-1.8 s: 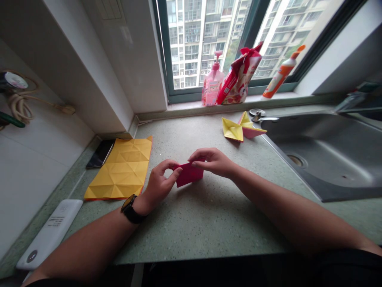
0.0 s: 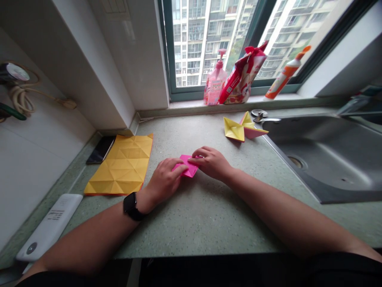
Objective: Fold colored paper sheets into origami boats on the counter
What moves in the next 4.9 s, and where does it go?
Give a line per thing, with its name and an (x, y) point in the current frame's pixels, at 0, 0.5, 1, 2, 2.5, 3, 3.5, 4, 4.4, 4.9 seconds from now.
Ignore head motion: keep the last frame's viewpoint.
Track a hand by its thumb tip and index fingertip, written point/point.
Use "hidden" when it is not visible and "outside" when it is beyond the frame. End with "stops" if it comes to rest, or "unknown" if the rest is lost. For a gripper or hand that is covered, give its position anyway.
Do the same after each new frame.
left hand: (180, 175)/(188, 170) (182, 175)/(187, 175) (183, 172)/(183, 177) (182, 174)/(188, 174) (180, 175)/(191, 174) (181, 178)/(189, 176) (182, 179)/(188, 178) (185, 182)/(191, 176) (187, 184)/(192, 176) (179, 180)/(178, 181)
right hand: (193, 162)/(188, 164) (192, 172)/(188, 172) (191, 171)/(193, 176) (189, 165)/(191, 164) (191, 166)/(188, 166) (188, 171)/(188, 166) (192, 172)/(189, 155) (202, 172)/(193, 154) (191, 172)/(185, 163) (190, 175)/(184, 165)

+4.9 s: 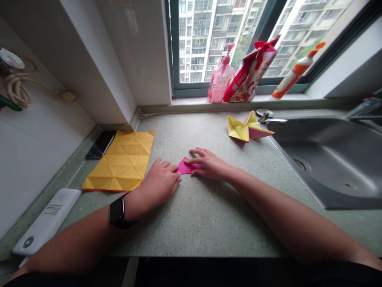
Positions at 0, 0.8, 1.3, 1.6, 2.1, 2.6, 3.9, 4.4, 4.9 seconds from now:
left hand: (179, 179)/(179, 180) (184, 178)/(184, 177) (182, 177)/(178, 179) (183, 175)/(182, 175) (181, 170)/(183, 168) (179, 164)/(181, 158) (181, 162)/(175, 156) (184, 164)/(178, 168) (184, 170)/(184, 170)
right hand: (191, 175)/(185, 164) (192, 174)/(185, 164) (202, 168)/(193, 157) (195, 174)/(185, 164) (193, 165)/(187, 162) (192, 164)/(187, 152) (193, 162)/(189, 159) (189, 169)/(186, 157) (191, 166)/(188, 169)

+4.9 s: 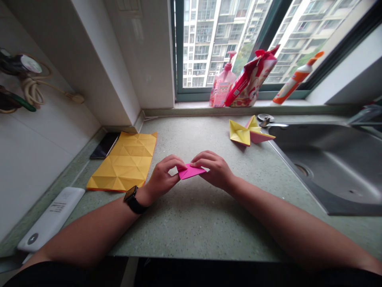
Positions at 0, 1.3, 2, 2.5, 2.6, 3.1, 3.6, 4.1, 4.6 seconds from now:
pink origami paper boat: (191, 171) (191, 179) (192, 170) (190, 170) (190, 170) (188, 173) (189, 170) stops

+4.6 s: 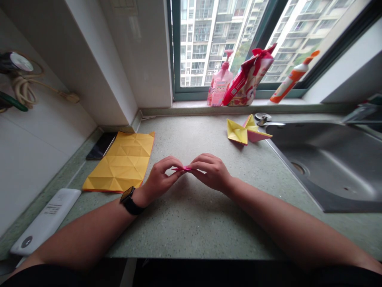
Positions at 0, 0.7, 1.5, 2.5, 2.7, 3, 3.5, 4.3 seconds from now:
pink origami paper boat: (186, 169) (186, 168) (190, 152) (186, 163) (186, 162) (190, 159) (187, 163) (190, 174)
left hand: (187, 171)/(186, 172) (185, 170)/(184, 173) (171, 155)/(170, 157) (185, 176)/(185, 168) (184, 173)/(186, 168) (181, 167)/(184, 167) (183, 165)/(182, 171) (186, 173)/(181, 174)
right hand: (188, 170)/(186, 172) (188, 170)/(185, 173) (210, 139)/(209, 142) (201, 155)/(197, 156) (202, 154)/(199, 155) (198, 155)/(197, 154) (192, 159)/(191, 160) (192, 160)/(190, 155)

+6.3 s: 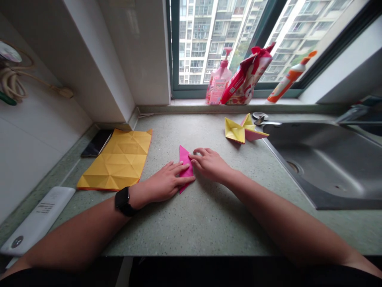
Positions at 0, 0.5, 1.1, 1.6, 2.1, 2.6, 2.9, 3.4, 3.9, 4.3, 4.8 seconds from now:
pink origami paper boat: (186, 168) (186, 167) (186, 165) (189, 156) (189, 157) (188, 157) (188, 159) (184, 157) (184, 156) (183, 160) (183, 152)
left hand: (182, 185)/(196, 181) (183, 189)/(192, 187) (184, 185)/(188, 170) (175, 168)/(185, 162) (176, 167)/(185, 161) (175, 166)/(183, 160) (174, 165)/(181, 156) (171, 164)/(178, 152) (171, 163)/(178, 152) (166, 161)/(174, 144) (163, 159)/(170, 146)
right hand: (191, 162)/(187, 159) (189, 159)/(185, 152) (194, 158)/(187, 149) (201, 145)/(200, 139) (202, 146)/(201, 147) (199, 148)/(198, 145) (198, 149)/(197, 144) (195, 152)/(196, 144) (199, 152)/(195, 146) (198, 155)/(193, 152) (201, 152)/(195, 145)

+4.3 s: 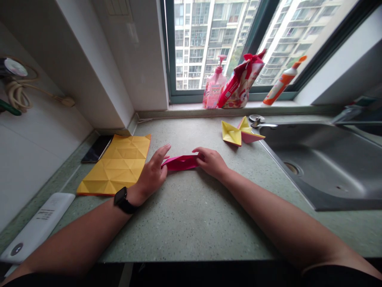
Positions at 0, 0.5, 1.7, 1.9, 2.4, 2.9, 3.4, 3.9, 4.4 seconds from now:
pink origami paper boat: (181, 163) (181, 156) (180, 162) (180, 163) (198, 141) (276, 92) (269, 101) (251, 122) (248, 131)
yellow origami boat: (231, 134) (231, 134) (231, 134) (231, 134) (231, 134) (231, 134) (231, 134) (239, 137) (238, 138)
left hand: (164, 165)/(171, 148) (162, 164)/(168, 150) (170, 162)/(173, 154) (172, 162)/(172, 151) (169, 162)/(169, 147) (217, 154)/(220, 142) (225, 143)/(226, 142) (228, 142)/(231, 142) (228, 142)/(230, 142)
right hand: (196, 159)/(192, 155) (199, 156)/(193, 149) (186, 162)/(186, 164) (188, 160)/(188, 164) (204, 138)/(204, 142) (284, 93)/(283, 99) (274, 101)/(275, 107) (252, 122)/(256, 124) (248, 132)/(251, 133)

